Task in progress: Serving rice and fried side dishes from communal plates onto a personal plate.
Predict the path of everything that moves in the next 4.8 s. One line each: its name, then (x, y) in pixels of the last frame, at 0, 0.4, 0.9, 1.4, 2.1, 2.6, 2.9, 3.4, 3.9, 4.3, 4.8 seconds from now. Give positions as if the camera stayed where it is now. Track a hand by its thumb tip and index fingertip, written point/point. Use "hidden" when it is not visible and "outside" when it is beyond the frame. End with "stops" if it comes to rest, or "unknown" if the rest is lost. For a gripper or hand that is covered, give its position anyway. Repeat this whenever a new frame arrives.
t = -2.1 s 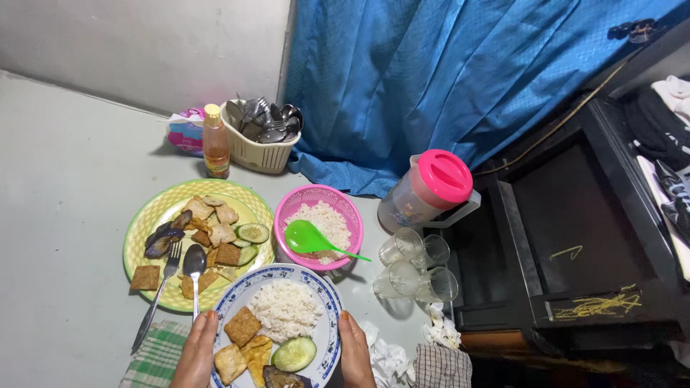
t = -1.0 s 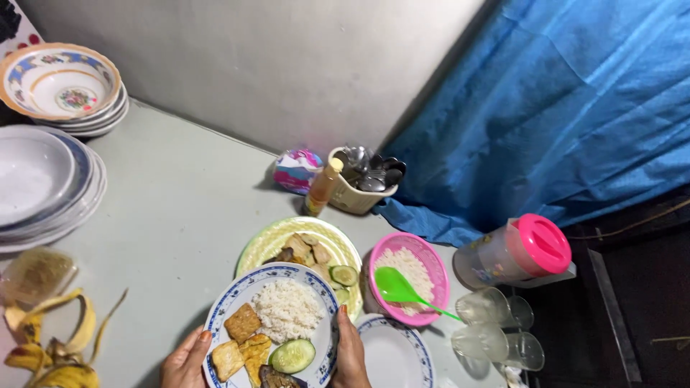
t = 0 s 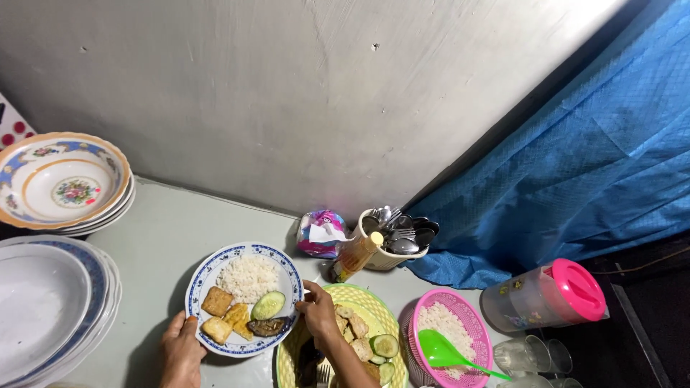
blue-patterned white plate with rice, fried sides and cucumber: (244, 299) (246, 287) (94, 198) stops
green plastic rice scoop: (452, 355) (452, 355) (452, 355) (452, 355) (349, 266) (368, 250) (371, 257) (364, 257) stops
left hand: (192, 319)/(187, 309) (196, 304)/(195, 295) (196, 327)/(170, 306) (246, 340)/(241, 309) (271, 352)/(262, 315) (259, 340)/(254, 305) (253, 341)/(251, 304) stops
right hand: (301, 305)/(297, 281) (299, 295)/(296, 271) (305, 300)/(303, 281) (355, 299)/(351, 285) (335, 279)/(345, 271) (352, 269)/(344, 259) (353, 275)/(343, 260) (346, 275)/(340, 260) (341, 273)/(335, 260) (341, 274)/(333, 261) (336, 275)/(331, 263)

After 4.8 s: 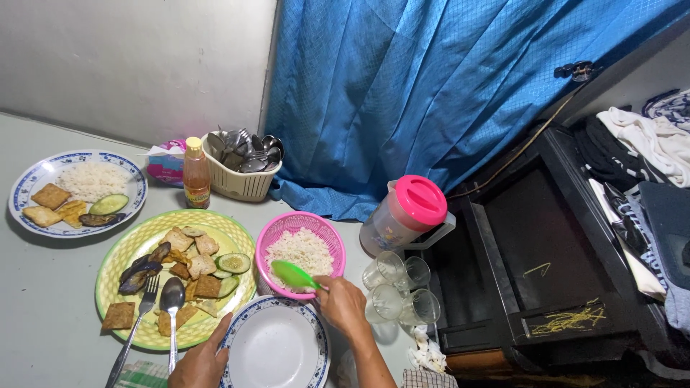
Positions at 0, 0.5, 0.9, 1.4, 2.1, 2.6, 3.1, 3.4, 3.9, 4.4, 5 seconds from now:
green plastic rice scoop: (298, 277) (294, 279) (302, 277) (313, 317) (306, 333) (311, 318) (317, 279) (305, 268) (293, 273) (310, 314) (307, 327)
right hand: (317, 290)/(315, 278) (313, 293)/(308, 285) (321, 292)/(311, 288) (338, 333)/(328, 325) (330, 354)/(323, 334) (334, 342)/(328, 322) (339, 307)/(333, 283) (319, 290)/(315, 278) (306, 292)/(305, 280) (338, 333)/(331, 320) (331, 349)/(325, 329)

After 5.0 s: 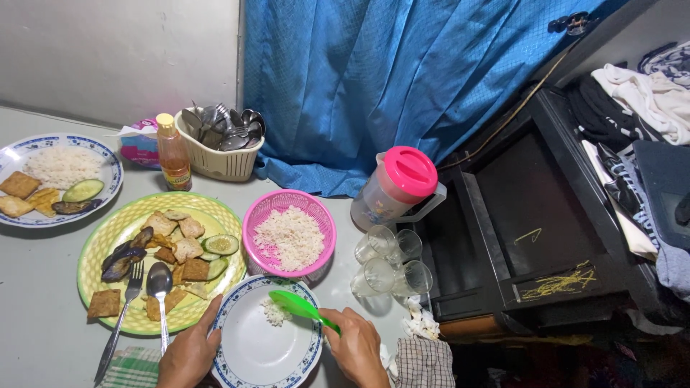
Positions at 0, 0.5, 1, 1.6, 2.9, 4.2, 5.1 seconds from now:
green plastic rice scoop: (301, 308) (289, 311) (302, 306) (311, 255) (296, 252) (307, 304) (305, 302)
right hand: (326, 329)/(319, 310) (315, 332)/(308, 312) (329, 331)/(322, 311) (335, 287)/(331, 263) (319, 267)/(314, 255) (336, 324)/(328, 306) (332, 325)/(325, 306)

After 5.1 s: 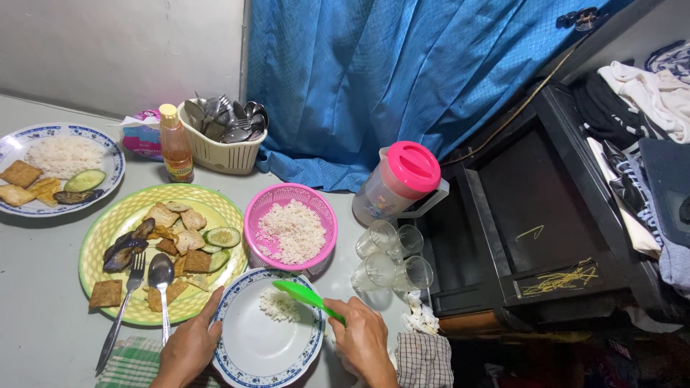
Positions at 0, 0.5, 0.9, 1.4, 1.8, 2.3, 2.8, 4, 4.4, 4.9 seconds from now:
green plastic rice scoop: (306, 296) (307, 297) (313, 270) (289, 252) (278, 247) (288, 250) (285, 238) (290, 244) (305, 290) (301, 303)
right hand: (333, 319)/(326, 301) (334, 318)/(327, 300) (339, 294)/(334, 274) (307, 268)/(304, 260) (301, 265)/(294, 251) (310, 265)/(304, 257) (308, 255)/(304, 247) (313, 266)/(307, 259) (334, 312)/(325, 297) (330, 325)/(322, 307)

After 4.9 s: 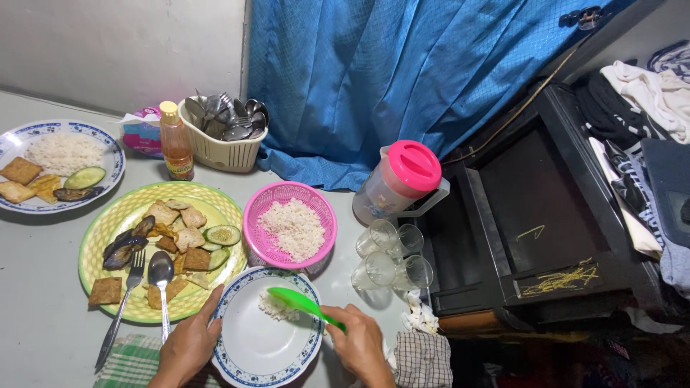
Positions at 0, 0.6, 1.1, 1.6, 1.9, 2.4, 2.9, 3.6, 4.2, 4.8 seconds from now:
green plastic rice scoop: (301, 303) (285, 311) (290, 305) (300, 297) (283, 301) (306, 299) (310, 308) (302, 305) (300, 289) (295, 280)
right hand: (329, 325)/(321, 306) (316, 334)/(305, 312) (321, 329)/(310, 308) (331, 324)/(320, 304) (313, 323)/(303, 303) (336, 323)/(327, 303) (346, 325)/(330, 310) (330, 326)/(320, 309) (326, 314)/(318, 294) (325, 300)/(317, 283)

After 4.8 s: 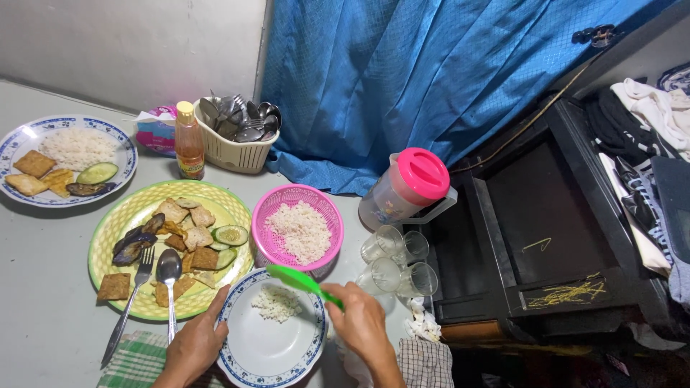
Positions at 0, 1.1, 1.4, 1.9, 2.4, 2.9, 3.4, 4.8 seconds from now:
green plastic rice scoop: (301, 281) (293, 247) (311, 251) (293, 253) (284, 250) (285, 245) (311, 283) (295, 308)
right hand: (330, 302)/(323, 285) (314, 267)/(308, 256) (334, 265)/(328, 258) (312, 271)/(309, 266) (302, 271)/(299, 261) (306, 267)/(300, 261) (339, 307)/(332, 292) (326, 330)/(317, 312)

